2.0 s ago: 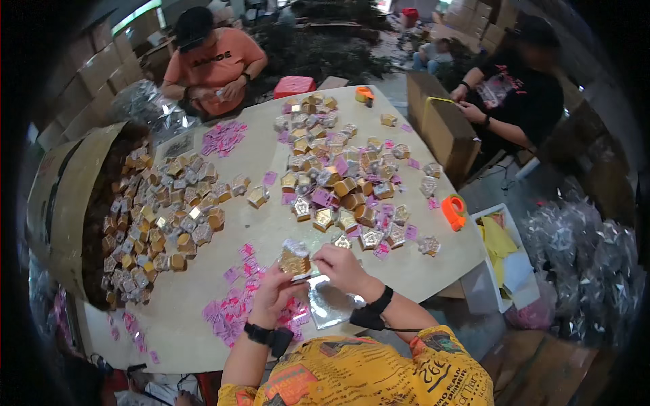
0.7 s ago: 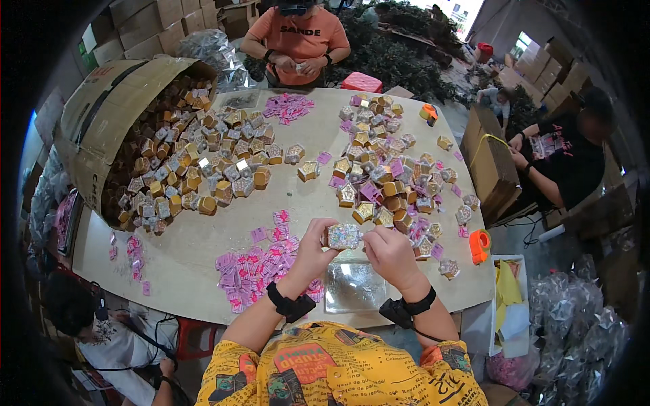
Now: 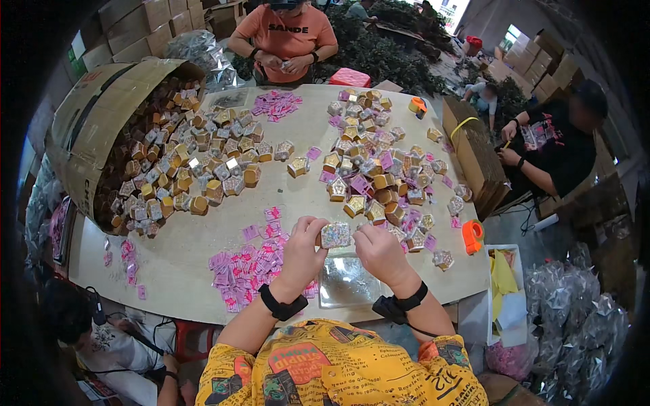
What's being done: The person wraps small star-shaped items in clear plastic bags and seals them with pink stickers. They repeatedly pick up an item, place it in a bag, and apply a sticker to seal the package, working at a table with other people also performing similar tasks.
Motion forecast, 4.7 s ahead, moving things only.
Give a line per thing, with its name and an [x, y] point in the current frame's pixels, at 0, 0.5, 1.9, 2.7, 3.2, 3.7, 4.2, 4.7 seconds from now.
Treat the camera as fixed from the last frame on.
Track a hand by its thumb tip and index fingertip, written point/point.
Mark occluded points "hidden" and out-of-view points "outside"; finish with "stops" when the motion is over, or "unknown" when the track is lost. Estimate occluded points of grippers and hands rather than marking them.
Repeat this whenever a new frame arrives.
left hand: [321, 246]/[325, 225] [318, 244]/[328, 226] [320, 250]/[323, 228] [322, 252]/[324, 230] [328, 254]/[329, 232] [335, 255]/[334, 232] [344, 257]/[334, 232] [345, 256]/[335, 233]

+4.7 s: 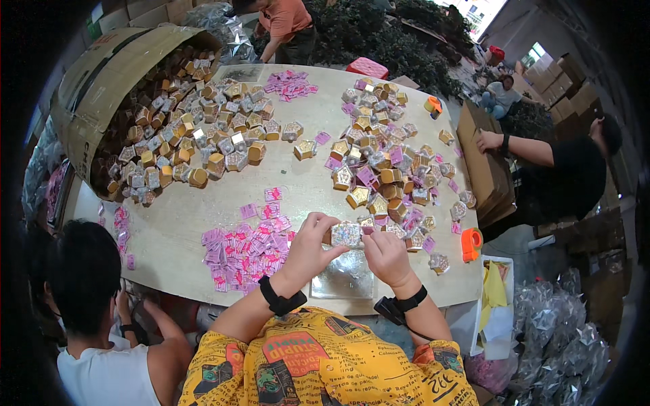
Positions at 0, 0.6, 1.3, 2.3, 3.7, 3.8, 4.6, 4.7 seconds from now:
gold pentagonal ornament: [345, 234] [347, 236] [339, 248] [336, 253] [331, 263] [332, 263] [401, 203] hidden
left hand: [344, 248]/[337, 223] [346, 250]/[338, 223] [340, 260]/[332, 236] [334, 234]/[337, 242] [330, 243]/[328, 251] [330, 244]/[328, 252] [318, 258]/[313, 257] [316, 263]/[311, 260]
right hand: [369, 247]/[368, 239] [369, 248]/[369, 240] [364, 261]/[362, 255] [363, 254]/[365, 253] [358, 260]/[356, 258] [357, 261]/[355, 259] [384, 232]/[384, 231] [359, 264]/[358, 258]

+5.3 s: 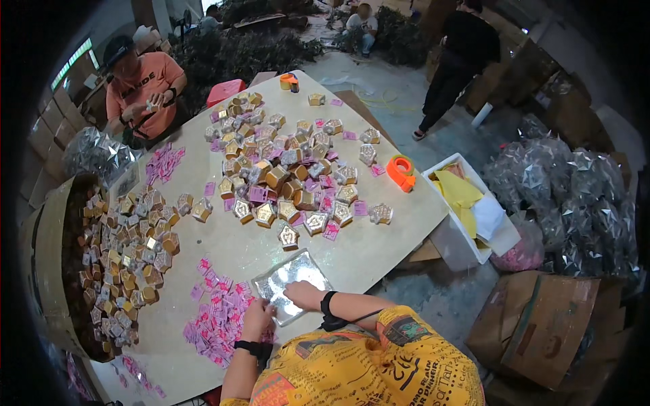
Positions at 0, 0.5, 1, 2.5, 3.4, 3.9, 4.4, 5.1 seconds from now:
small pink tag: hidden hidden hidden [229, 268] [245, 285] [263, 284] [266, 285] [275, 283]
left hand: [271, 308]/[268, 303] [258, 320]/[250, 304] [266, 321]/[254, 304] [224, 272]/[232, 264] [242, 290]/[247, 273] [260, 291]/[264, 275] [260, 288]/[266, 274] [273, 292]/[273, 270]
right hand: [295, 298]/[294, 297] [294, 298]/[294, 298] [296, 293]/[295, 292] [269, 266]/[270, 263] [283, 282]/[285, 282] [272, 269]/[263, 262] [272, 266]/[268, 266] [284, 264]/[281, 262]

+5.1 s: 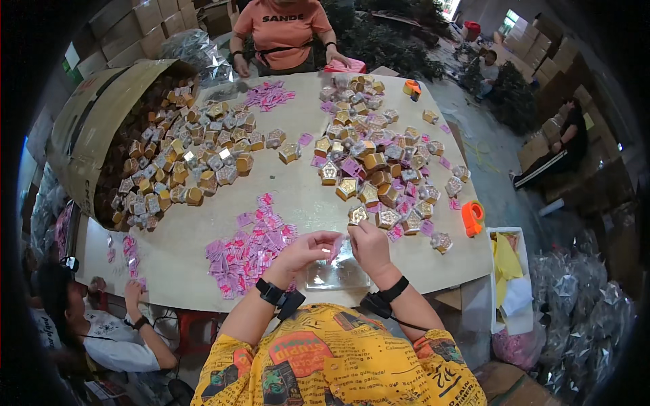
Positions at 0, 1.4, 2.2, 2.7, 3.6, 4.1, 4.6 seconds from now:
gold pentagonal ornament: [226, 175] [226, 175] [226, 175] [226, 175] [226, 175] [220, 180] [236, 197]
small pink tag: [335, 248] [327, 245] [298, 257] [263, 256] [273, 232] [277, 245] [265, 214]
left hand: [331, 253]/[338, 236] [336, 245]/[333, 243] [296, 263]/[307, 247] [262, 264]/[257, 259] [265, 226]/[264, 226] [227, 183]/[226, 181] [240, 209]/[237, 187]
right hand: [353, 236]/[351, 232] [344, 238]/[340, 238] [301, 254]/[299, 258] [265, 259]/[269, 264] [279, 247]/[276, 243] [280, 265]/[277, 258] [278, 229]/[280, 225]

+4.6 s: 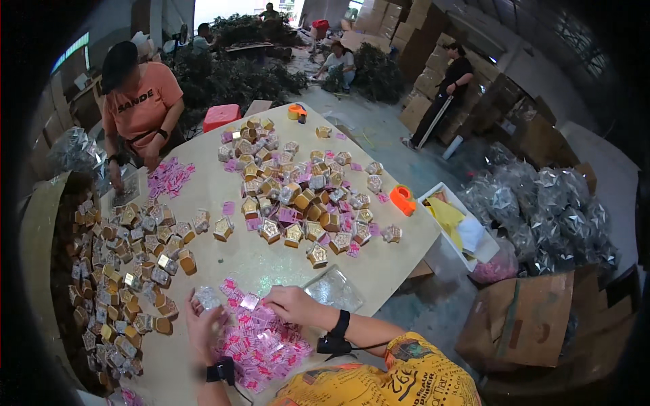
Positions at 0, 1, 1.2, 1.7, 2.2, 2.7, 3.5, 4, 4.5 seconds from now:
gold pentagonal ornament: [206, 299] [259, 302] [262, 303] [280, 322] [289, 329] [297, 332] hidden hidden hidden
left hand: [217, 309]/[198, 289] [268, 310]/[250, 285] [267, 310]/[254, 287] [282, 332]/[275, 308] [294, 342]/[284, 318] [297, 346]/[289, 321] [283, 334]/[275, 318] [267, 329]/[261, 317] [248, 314]/[239, 300]
right hand: [271, 308]/[269, 304] [284, 289]/[284, 288] [284, 294]/[282, 292] [295, 309]/[293, 311] [301, 324]/[300, 321] [304, 324]/[302, 322] [322, 295]/[319, 293] [309, 313]/[309, 311] [317, 312]/[315, 311]

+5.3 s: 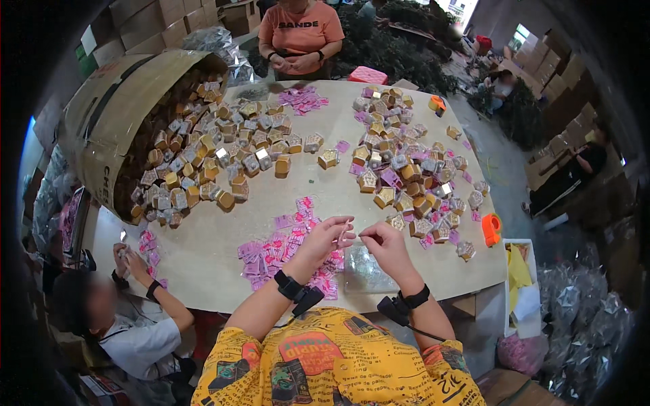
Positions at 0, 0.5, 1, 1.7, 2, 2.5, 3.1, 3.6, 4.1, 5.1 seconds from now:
gold pentagonal ornament: [282, 165] [282, 165] [282, 165] [282, 165] [282, 165] [282, 165] [285, 160] [308, 198] [328, 222] [340, 223]
small pink tag: [342, 234] [349, 255] [343, 252] [340, 259] [331, 261] [311, 263] hidden hidden hidden hidden
left hand: [345, 226]/[352, 219] [340, 243]/[348, 228] [343, 249]/[341, 246] [342, 265]/[346, 257] [331, 264]/[325, 262] [311, 264]/[308, 271] [292, 168]/[289, 159] [305, 200]/[307, 194] [325, 235]/[325, 213] [334, 236]/[336, 212]
right hand: [362, 238]/[362, 236] [358, 246]/[352, 244] [350, 244]/[350, 244] [343, 259]/[341, 264] [335, 260]/[335, 264] [320, 270]/[320, 266] [352, 276]/[354, 276] [362, 246]/[364, 245] [355, 225]/[354, 222] [365, 228]/[366, 226]

